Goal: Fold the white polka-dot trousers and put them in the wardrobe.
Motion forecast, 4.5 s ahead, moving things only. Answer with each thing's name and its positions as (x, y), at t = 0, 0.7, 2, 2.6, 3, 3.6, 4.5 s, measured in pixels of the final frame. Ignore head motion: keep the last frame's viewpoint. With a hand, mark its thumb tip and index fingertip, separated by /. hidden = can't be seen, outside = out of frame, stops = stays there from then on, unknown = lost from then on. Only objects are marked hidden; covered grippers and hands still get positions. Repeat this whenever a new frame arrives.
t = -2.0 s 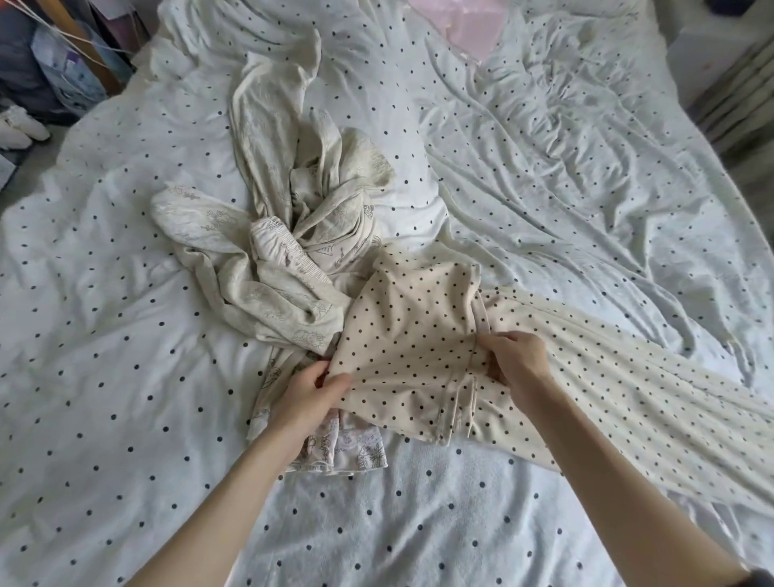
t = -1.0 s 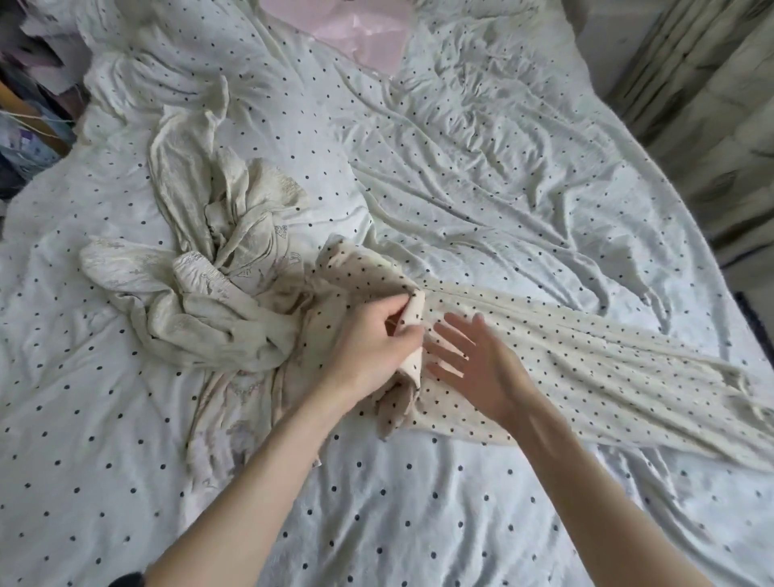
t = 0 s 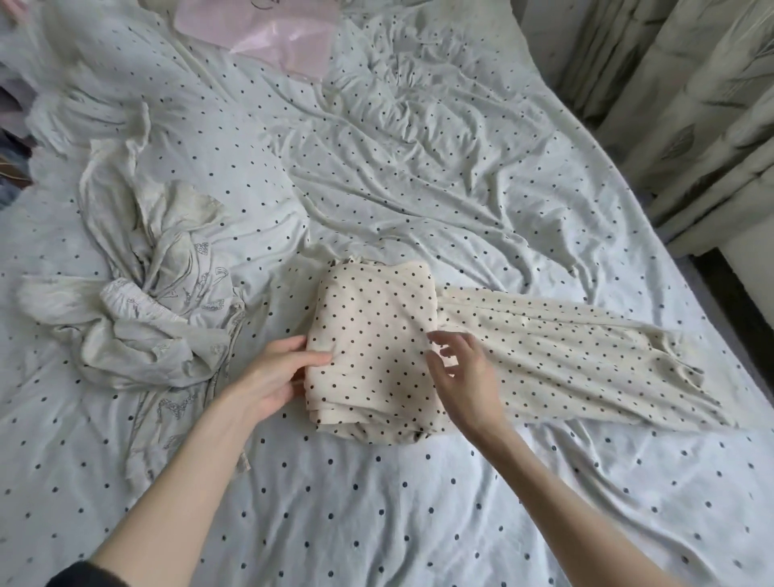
cream polka-dot trousers: (417, 353) (503, 359) (546, 376) (544, 360) (566, 383) (578, 401) hidden
left hand: (335, 362)/(336, 345) (459, 331)/(441, 312) (523, 366)/(505, 363) (595, 341)/(576, 302) (544, 348)/(518, 329) (575, 369)/(565, 373) unknown
right hand: (429, 346)/(425, 331) (561, 345)/(557, 336) (613, 361)/(607, 342) (645, 347)/(592, 343) (639, 385)/(653, 410) (642, 392)/(675, 407) unknown

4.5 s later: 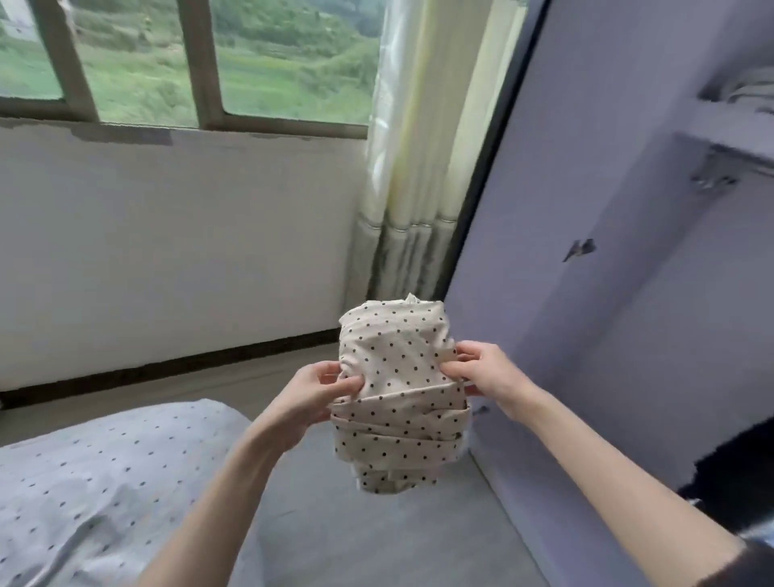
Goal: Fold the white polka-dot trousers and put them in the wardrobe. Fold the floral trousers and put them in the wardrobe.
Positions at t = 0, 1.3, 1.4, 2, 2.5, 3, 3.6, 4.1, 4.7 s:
cream polka-dot trousers: (399, 393) outside outside outside outside hidden hidden hidden hidden
left hand: (370, 380)/(366, 374) outside outside outside outside unknown
right hand: (441, 371)/(431, 362) outside outside outside outside unknown

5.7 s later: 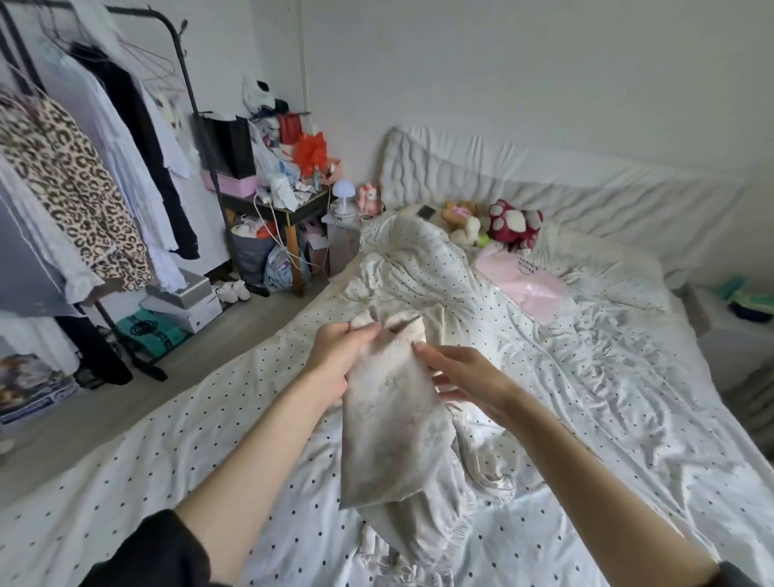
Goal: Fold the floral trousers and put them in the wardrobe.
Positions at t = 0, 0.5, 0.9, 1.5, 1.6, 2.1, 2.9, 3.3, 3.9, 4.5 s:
beige floral trousers: (399, 430) (398, 382) (407, 409) (403, 369) (412, 400) (450, 410) (439, 433) (435, 429) (484, 178) (512, 294)
left hand: (384, 328)/(383, 333) (402, 370)/(393, 355) (393, 330)/(394, 327) (396, 291)/(398, 278) (420, 327)/(417, 303) (445, 355)/(438, 354) (390, 364)/(390, 369) (387, 388)/(392, 369) outside (456, 24)/(436, 64)
right hand: (413, 345)/(404, 367) (419, 335)/(419, 342) (440, 370)/(435, 356) (429, 389)/(432, 409) (438, 373)/(440, 387) (472, 322)/(466, 338) (539, 427)/(522, 427) (572, 402)/(555, 395) outside outside

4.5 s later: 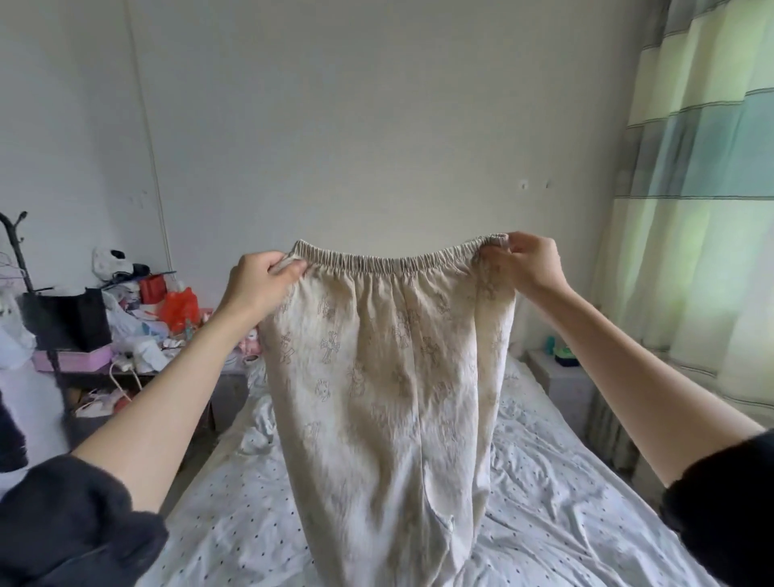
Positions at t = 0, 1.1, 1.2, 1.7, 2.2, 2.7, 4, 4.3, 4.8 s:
beige floral trousers: (387, 418) (427, 567) (427, 557) (452, 527) (506, 457) (613, 290) outside outside outside
left hand: (305, 261)/(297, 280) (430, 508)/(451, 450) (419, 479)/(443, 439) (445, 417)/(448, 401) (526, 329)/(515, 326) (570, 169)/(567, 168) outside outside outside
right hand: (481, 249)/(489, 262) (432, 441)/(435, 457) (448, 432)/(443, 448) (507, 390)/(510, 408) (578, 338)/(582, 335) (659, 152)/(646, 159) outside outside outside

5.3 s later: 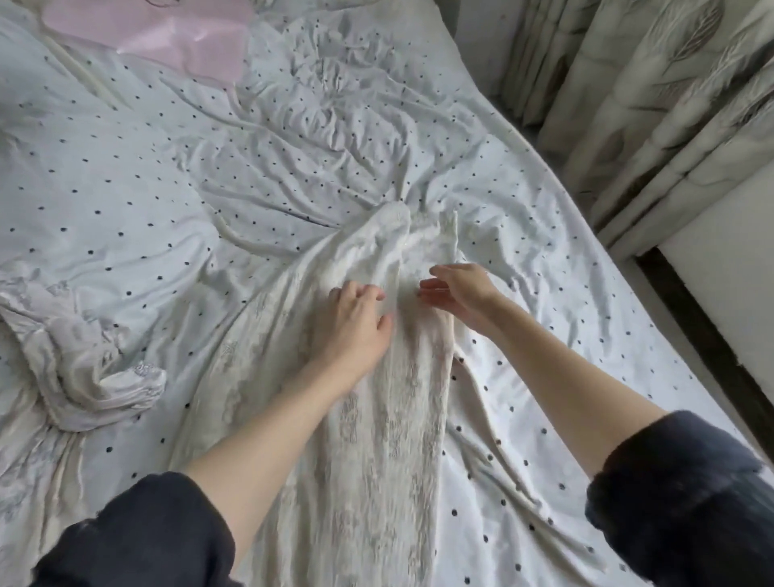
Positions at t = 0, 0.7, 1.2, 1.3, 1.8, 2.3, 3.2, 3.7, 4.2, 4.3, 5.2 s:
beige floral trousers: (357, 436) (352, 347) (341, 364) (339, 361) (331, 410) (308, 516) outside outside (305, 528) (305, 522) outside
left hand: (387, 308)/(378, 293) (434, 278)/(427, 283) (433, 328)/(425, 327) (439, 314)/(430, 324) (414, 423)/(415, 405) outside/(342, 567) outside outside outside outside outside
right hand: (432, 274)/(426, 273) (438, 216)/(439, 213) (429, 254)/(431, 253) (435, 234)/(432, 229) (451, 336)/(453, 327) (388, 567)/(393, 582) outside outside outside outside outside

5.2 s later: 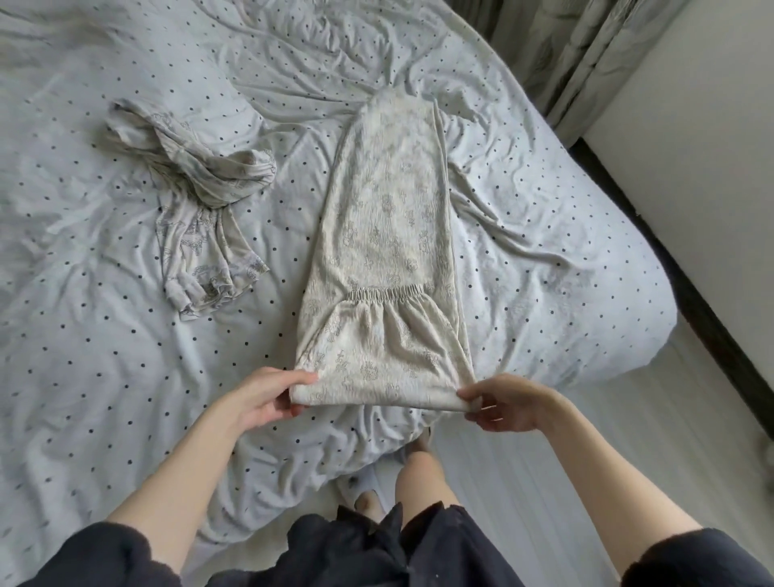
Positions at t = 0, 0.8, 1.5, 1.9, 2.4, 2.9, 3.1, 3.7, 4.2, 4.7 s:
beige floral trousers: (385, 278) (389, 210) (398, 267) (412, 209) (412, 210) (421, 202) (430, 175) (414, 177) (386, 179) (391, 176)
left hand: (320, 384)/(317, 386) (335, 256)/(308, 270) (337, 334)/(334, 333) (340, 170)/(338, 174) (363, 233)/(362, 230) (371, 189)/(368, 203) (382, 128)/(380, 146) (383, 181)/(378, 178) (355, 168)/(351, 176) (367, 163)/(362, 167)
right hand: (455, 402)/(462, 403) (444, 253)/(443, 273) (460, 349)/(467, 353) (502, 206)/(490, 204) (448, 251)/(449, 261) (474, 232)/(487, 240) (501, 155)/(487, 175) (464, 157)/(470, 149) (415, 150)/(416, 167) (421, 159)/(427, 161)

